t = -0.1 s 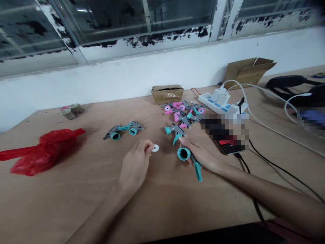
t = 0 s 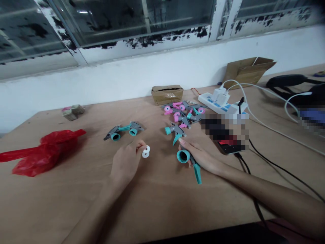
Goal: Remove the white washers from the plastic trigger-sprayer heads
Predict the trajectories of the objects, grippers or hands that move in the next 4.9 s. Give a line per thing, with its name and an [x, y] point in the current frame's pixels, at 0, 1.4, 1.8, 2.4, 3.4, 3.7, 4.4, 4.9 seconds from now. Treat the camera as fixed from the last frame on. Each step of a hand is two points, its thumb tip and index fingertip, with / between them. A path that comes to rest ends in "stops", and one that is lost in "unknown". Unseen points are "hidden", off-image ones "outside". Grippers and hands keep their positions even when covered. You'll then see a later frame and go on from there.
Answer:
teal and grey sprayer head: [189, 160] [124, 129] [136, 121] stops
teal and grey sprayer head: [176, 130] [176, 130] [176, 132] [185, 147] [187, 150] stops
left hand: [144, 146]/[146, 151] [130, 130]/[122, 129] [159, 136]/[156, 127] [180, 150]/[173, 144] [181, 154]/[180, 147] [181, 153]/[181, 145] [182, 153]/[179, 146] [175, 150]/[178, 150]
right hand: [179, 139]/[181, 155] [180, 143]/[180, 141] [176, 148]/[176, 130] [181, 135]/[177, 146] [180, 138]/[179, 148] [180, 139]/[181, 150] [178, 139]/[180, 148] [179, 140]/[181, 152]

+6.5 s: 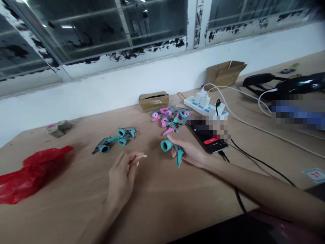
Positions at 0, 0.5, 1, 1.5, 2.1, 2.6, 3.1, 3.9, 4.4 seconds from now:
teal and grey sprayer head: [174, 148] [172, 158] [169, 157] [140, 136] [139, 139] [133, 134] stops
teal and grey sprayer head: [180, 117] [180, 117] [180, 117] [180, 117] [175, 115] [173, 115] [182, 180] [175, 164] [175, 152]
white washer: [144, 156] [134, 164] stops
left hand: [138, 157]/[141, 156] [132, 158]/[134, 155] [148, 167]/[143, 150] [138, 167]/[144, 159] [149, 156]/[149, 148] [143, 142]/[144, 139] [166, 158]/[167, 153] [178, 171]/[177, 164] [175, 168]/[172, 159]
right hand: [171, 135]/[171, 145] [163, 152]/[166, 156] [162, 153]/[164, 154] [135, 133]/[141, 131] [175, 122]/[178, 119] [173, 119]/[173, 120] [167, 160]/[162, 160] [170, 145]/[171, 140] [170, 142]/[173, 155]

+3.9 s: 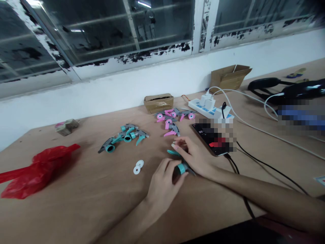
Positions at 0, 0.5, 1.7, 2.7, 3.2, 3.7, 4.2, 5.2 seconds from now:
teal and grey sprayer head: [181, 165] [181, 153] [181, 154] [179, 156] [180, 155] [180, 156] [180, 152] [178, 151]
left hand: [183, 172]/[182, 166] [181, 169]/[177, 160] [171, 163]/[181, 158] [169, 165]/[180, 161] [170, 166]/[181, 159] [169, 164]/[180, 160] [174, 162]/[179, 155] [172, 157]/[178, 155]
right hand: [176, 146]/[176, 141] [176, 142]/[178, 156] [175, 143]/[178, 157] [174, 144]/[177, 160] [175, 144]/[178, 158] [175, 144]/[179, 159] [179, 140]/[179, 155] [180, 141]/[180, 156]

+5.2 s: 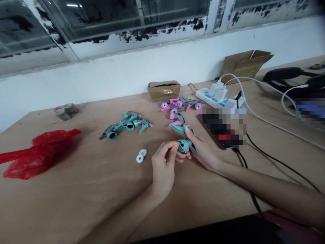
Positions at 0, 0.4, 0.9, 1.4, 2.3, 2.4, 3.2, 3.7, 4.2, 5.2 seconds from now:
teal and grey sprayer head: [185, 141] [185, 141] [187, 142] [186, 144] [186, 146] [186, 146] [184, 144] [185, 146] [171, 142] [121, 136]
white washer: [182, 146] [182, 145] [186, 144] [185, 146] [185, 150] [185, 151] [180, 148] [146, 141] [143, 154] [143, 154]
left hand: [178, 147]/[183, 146] [178, 148]/[183, 144] [180, 150]/[187, 143] [180, 150]/[185, 146] [184, 151]/[183, 151] [184, 151]/[183, 152] [179, 147]/[182, 149] [149, 143]/[150, 138] [141, 155]/[144, 154] [141, 155]/[146, 151]
right hand: [186, 131]/[185, 147] [187, 129]/[185, 143] [183, 132]/[190, 150] [180, 133]/[185, 147] [179, 134]/[186, 148] [179, 134]/[186, 148] [180, 131]/[184, 145] [179, 137]/[183, 148] [162, 140]/[165, 134] [108, 132]/[119, 123]

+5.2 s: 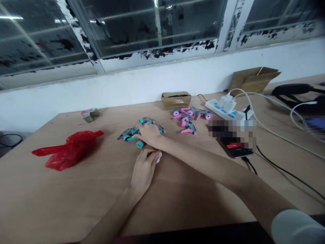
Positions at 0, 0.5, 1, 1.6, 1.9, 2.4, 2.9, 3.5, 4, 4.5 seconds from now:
pink and grey sprayer head: [189, 126] [189, 125] [197, 147] [197, 150] stops
left hand: [158, 156]/[162, 153] [161, 157]/[163, 153] [181, 159]/[182, 154] [194, 154]/[185, 149] [190, 152]/[192, 151] [187, 151]/[192, 147] [186, 149]/[191, 149] [188, 150]/[193, 147] [185, 149]/[189, 149] [186, 149]/[190, 148]
right hand: [130, 134]/[138, 127] [187, 133]/[190, 122] [193, 151]/[196, 143] [195, 145]/[190, 148] [198, 145]/[193, 150] [198, 145]/[193, 148] stops

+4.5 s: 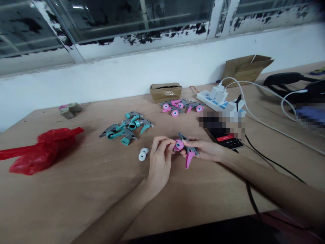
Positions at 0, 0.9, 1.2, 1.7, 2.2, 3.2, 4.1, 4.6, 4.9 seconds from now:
pink and grey sprayer head: [186, 148] [185, 150] [186, 150] [189, 141] [187, 141] [162, 126] [154, 120] stops
pink and grey sprayer head: [177, 110] [177, 110] [177, 110] [177, 110] [177, 110] [177, 110] [178, 117] [173, 139] [166, 145]
white washer: [178, 144] [177, 147] [177, 148] [168, 142] [165, 146] [159, 152] [162, 152] hidden hidden
left hand: [172, 146]/[176, 145] [174, 147]/[177, 148] [174, 147]/[177, 149] [164, 143]/[167, 142] [169, 147]/[169, 148] [159, 150]/[162, 151] [161, 144]/[163, 148] [180, 156]/[178, 145] [171, 152]/[170, 149]
right hand: [183, 143]/[180, 145] [182, 146]/[180, 146] [183, 146]/[181, 147] [187, 135]/[186, 139] [186, 135]/[183, 140] [156, 123]/[160, 121] [178, 120]/[177, 118] [177, 138]/[174, 139] [172, 148]/[166, 146]

